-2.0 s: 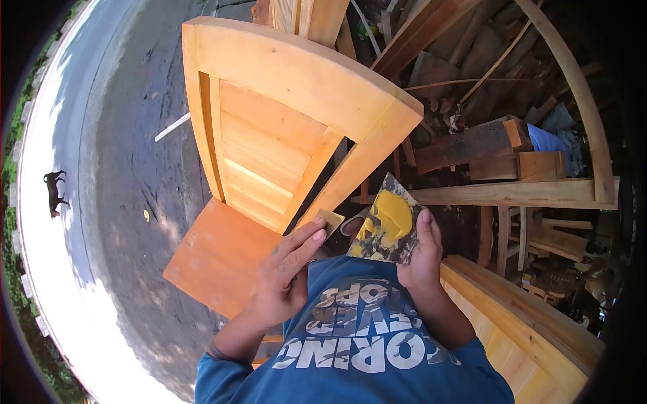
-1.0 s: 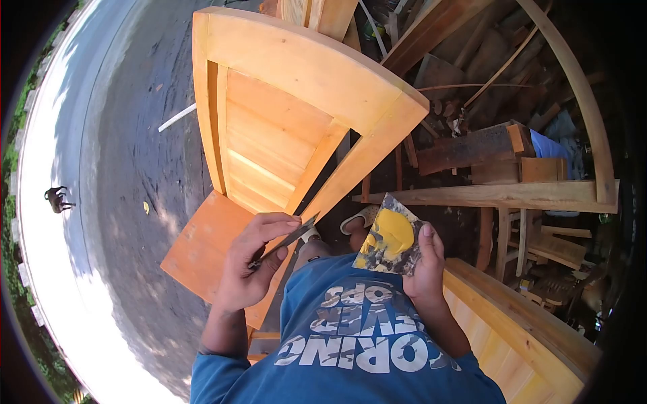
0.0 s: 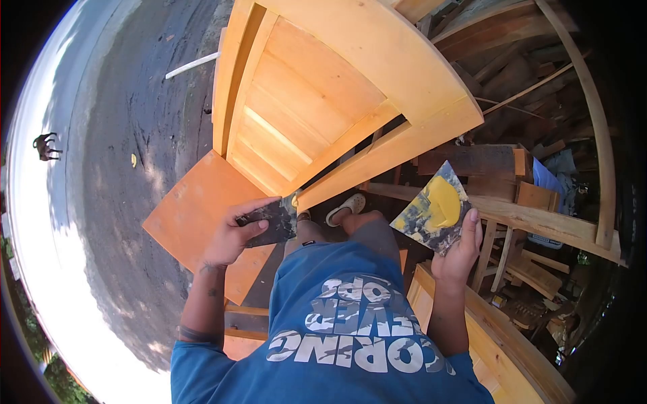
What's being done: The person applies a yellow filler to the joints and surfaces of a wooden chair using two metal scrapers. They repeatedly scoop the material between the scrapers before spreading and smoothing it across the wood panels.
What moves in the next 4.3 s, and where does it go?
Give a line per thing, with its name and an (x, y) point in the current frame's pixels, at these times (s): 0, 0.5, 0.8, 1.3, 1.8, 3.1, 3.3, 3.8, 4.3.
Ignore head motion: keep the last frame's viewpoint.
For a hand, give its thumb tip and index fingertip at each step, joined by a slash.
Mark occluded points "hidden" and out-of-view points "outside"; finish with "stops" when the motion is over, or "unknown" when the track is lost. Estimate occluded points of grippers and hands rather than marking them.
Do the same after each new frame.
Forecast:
dark metal scraper blade: (269, 221) (274, 220) (275, 213) (278, 211) (276, 209) (249, 278) (256, 309) (275, 325) (297, 316)
metal scraper with yellow filler blob: (437, 211) (522, 95) (510, 57) hidden hidden (290, 202) (283, 227) (296, 252) (300, 239)
left hand: (266, 226)/(280, 202) (276, 223)/(270, 212) (276, 216)/(270, 206) (280, 216)/(274, 204) (281, 211)/(275, 202) (273, 304)/(271, 296) (271, 337)/(268, 330) (286, 361)/(286, 339) (323, 344)/(323, 337)
right hand: (478, 210)/(458, 199) (529, 78)/(515, 74) (507, 31)/(491, 30) (555, 54)/(531, 12) (534, 56)/(537, 21) (291, 162)/(278, 182) (279, 178)/(270, 202) (296, 195)/(298, 222) (301, 178)/(295, 206)

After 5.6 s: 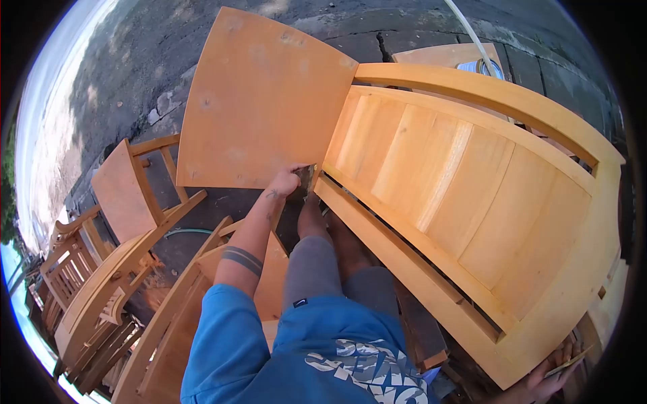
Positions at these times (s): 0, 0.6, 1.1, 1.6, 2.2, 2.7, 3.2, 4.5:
dark metal scraper blade: (305, 176) (313, 174) (316, 172) (336, 187) (339, 188) (318, 185) (308, 190) (428, 374)
metal scraper with yellow filler blob: (568, 363) hidden hidden hidden hidden hidden hidden (494, 341)
left hand: (299, 183)/(312, 165) (313, 175)/(323, 166) (315, 174)/(327, 164) (329, 199)/(344, 184) (335, 200)/(347, 182) (318, 191)/(329, 174) (306, 187)/(316, 176) (401, 386)/(438, 386)

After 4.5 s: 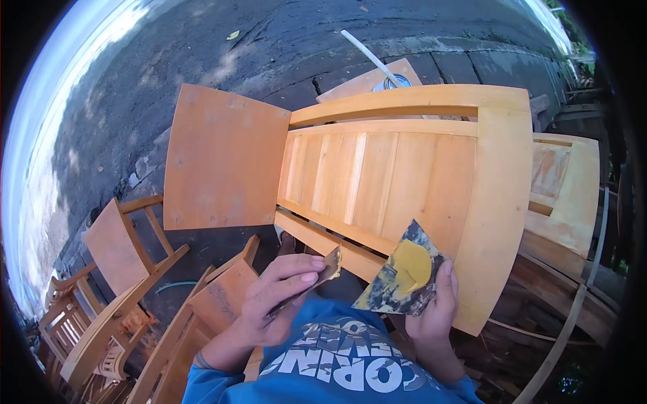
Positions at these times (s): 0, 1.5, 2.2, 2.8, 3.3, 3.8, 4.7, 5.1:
dark metal scraper blade: (315, 276) (299, 221) (320, 227) (309, 220) (300, 222) (384, 260) (273, 295) (268, 294)
metal scraper with yellow filler blob: (406, 273) (322, 295) (338, 306) (334, 306) (337, 299) (334, 298) (325, 296) (325, 292)
left hand: (307, 296)/(318, 277) (293, 230)/(300, 212) (315, 238)/(323, 217) (300, 238)/(314, 216) (294, 232)/(302, 216) (370, 278)/(388, 248) (269, 307)/(281, 285) (262, 318)/(280, 303)
right hand: (452, 265)/(428, 253) (341, 285)/(334, 288) (358, 296)/(348, 299) (355, 296)/(345, 301) (356, 286)/(353, 286) (378, 279)/(378, 279) (350, 279)/(336, 284) (356, 273)/(339, 278)

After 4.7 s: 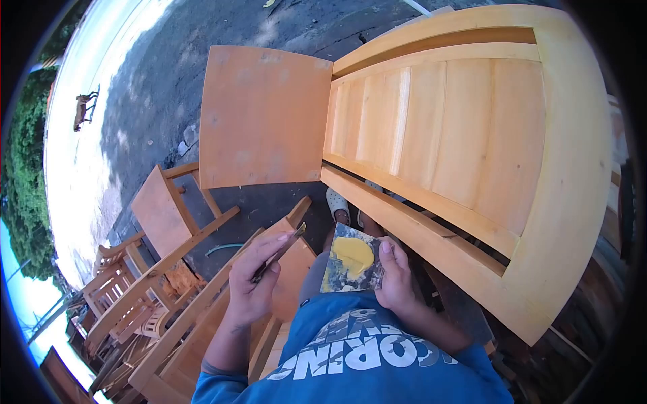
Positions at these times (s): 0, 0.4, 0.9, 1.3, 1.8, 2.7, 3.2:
dark metal scraper blade: (280, 251) (283, 252) (290, 264) (317, 258) (290, 267) (296, 237) (363, 185)
metal scraper with yellow filler blob: (354, 261) (348, 254) (356, 255) (354, 247) (351, 250) (423, 267) (606, 283)
left hand: (276, 267)/(289, 239) (276, 280)/(293, 264) (276, 294)/(305, 279) (328, 304)/(351, 281) (280, 286)/(295, 259) (287, 253)/(306, 216) (351, 199)/(368, 177)
right hand: (387, 242)/(369, 247) (390, 232)/(368, 237) (397, 243)/(376, 243) (386, 248)/(372, 249) (394, 234)/(372, 235) (485, 262)/(452, 246) unknown

